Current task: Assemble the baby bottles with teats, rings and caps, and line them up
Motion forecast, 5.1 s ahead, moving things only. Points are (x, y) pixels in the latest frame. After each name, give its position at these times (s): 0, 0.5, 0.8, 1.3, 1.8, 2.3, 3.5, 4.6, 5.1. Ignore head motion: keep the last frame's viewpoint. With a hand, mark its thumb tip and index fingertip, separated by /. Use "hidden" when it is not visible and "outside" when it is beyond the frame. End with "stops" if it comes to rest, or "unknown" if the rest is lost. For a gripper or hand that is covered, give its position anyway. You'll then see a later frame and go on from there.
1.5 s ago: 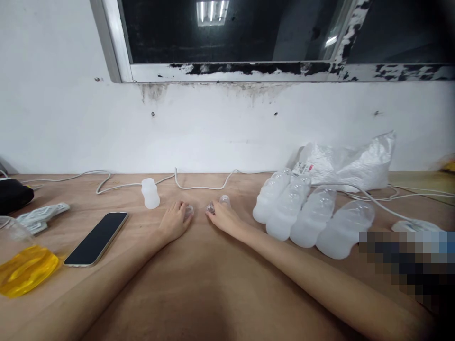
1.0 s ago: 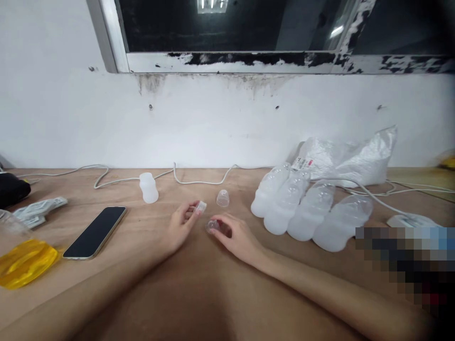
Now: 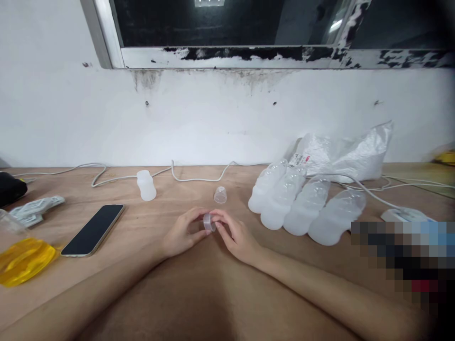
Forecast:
clear silicone teat: (213, 223) (212, 222) (211, 227) (210, 225) (210, 220) (210, 213) (211, 211) (210, 215) (206, 215)
left hand: (210, 231)/(213, 213) (211, 230)/(215, 214) (208, 223)/(208, 224) (210, 217)/(209, 223) (209, 217)/(208, 218) (209, 221)/(205, 219) (209, 219)/(207, 219) (209, 217)/(207, 220) (194, 211)/(193, 196)
right hand: (218, 224)/(210, 215) (215, 217)/(213, 216) (213, 221)/(213, 222) (210, 217)/(212, 219) (210, 219)/(215, 216) (210, 220)/(216, 216) (212, 217)/(218, 215) (212, 215)/(216, 221) (212, 216)/(216, 205)

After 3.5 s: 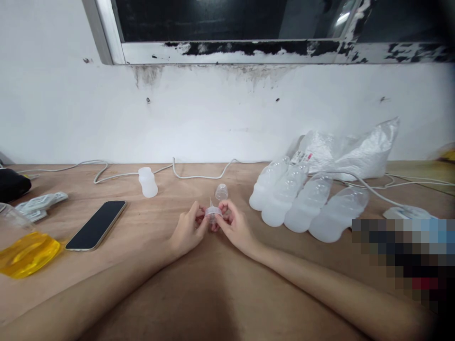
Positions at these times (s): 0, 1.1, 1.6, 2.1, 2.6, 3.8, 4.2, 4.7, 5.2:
frosted baby bottle body: (148, 183) (148, 183) (148, 183) (150, 182) (199, 207) (199, 213) stops
translucent screw ring: (213, 212) (211, 215) (212, 212) (213, 211) (223, 202) (218, 209) stops
clear silicone teat: (212, 207) (211, 211) (208, 211) (213, 211) (230, 202) (226, 208) stops
left hand: (210, 216)/(208, 216) (210, 213)/(208, 216) (196, 208)/(194, 193) (160, 183)/(154, 176) (204, 218)/(200, 200) (201, 221)/(203, 204) stops
right hand: (213, 213)/(219, 211) (213, 211)/(217, 217) (213, 212)/(217, 202) (210, 217)/(211, 203) (222, 206)/(226, 196) (217, 217)/(217, 201) (216, 221)/(216, 205) (219, 211)/(218, 205) (216, 216)/(219, 210)

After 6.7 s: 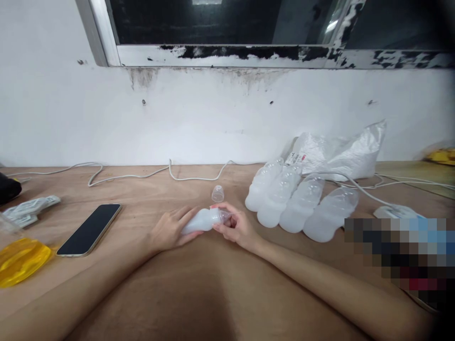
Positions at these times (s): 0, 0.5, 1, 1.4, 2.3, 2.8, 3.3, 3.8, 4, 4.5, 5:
frosted baby bottle body: (198, 222) (197, 207) (191, 200) (189, 200) (193, 207) (190, 208) (245, 206) stops
translucent screw ring: (215, 218) (212, 203) (203, 192) (202, 193) (207, 198) (203, 201) hidden hidden hidden (257, 185) (257, 185)
clear silicone teat: (223, 217) (219, 201) (208, 188) (208, 188) (213, 194) (209, 197) hidden hidden hidden (261, 178) (261, 178)
clear dome cap: (218, 193) (218, 193) (215, 195) (226, 180) (213, 194) (209, 197) hidden hidden hidden (261, 177) (261, 177)
left hand: (199, 231)/(200, 210) (195, 215)/(193, 200) (192, 209)/(187, 196) (192, 208)/(188, 195) (195, 216)/(193, 203) (196, 216)/(193, 202) (197, 220)/(202, 205) (195, 218)/(204, 207) (197, 222)/(205, 210) (194, 254)/(202, 221) unknown
right hand: (212, 225)/(211, 211) (208, 214)/(211, 199) (212, 200)/(208, 189) (226, 178)/(228, 172) (209, 196)/(210, 188) (203, 203)/(207, 187) (241, 194)/(231, 180) (250, 193)/(248, 185) (253, 193)/(245, 182) (214, 246)/(206, 219) unknown

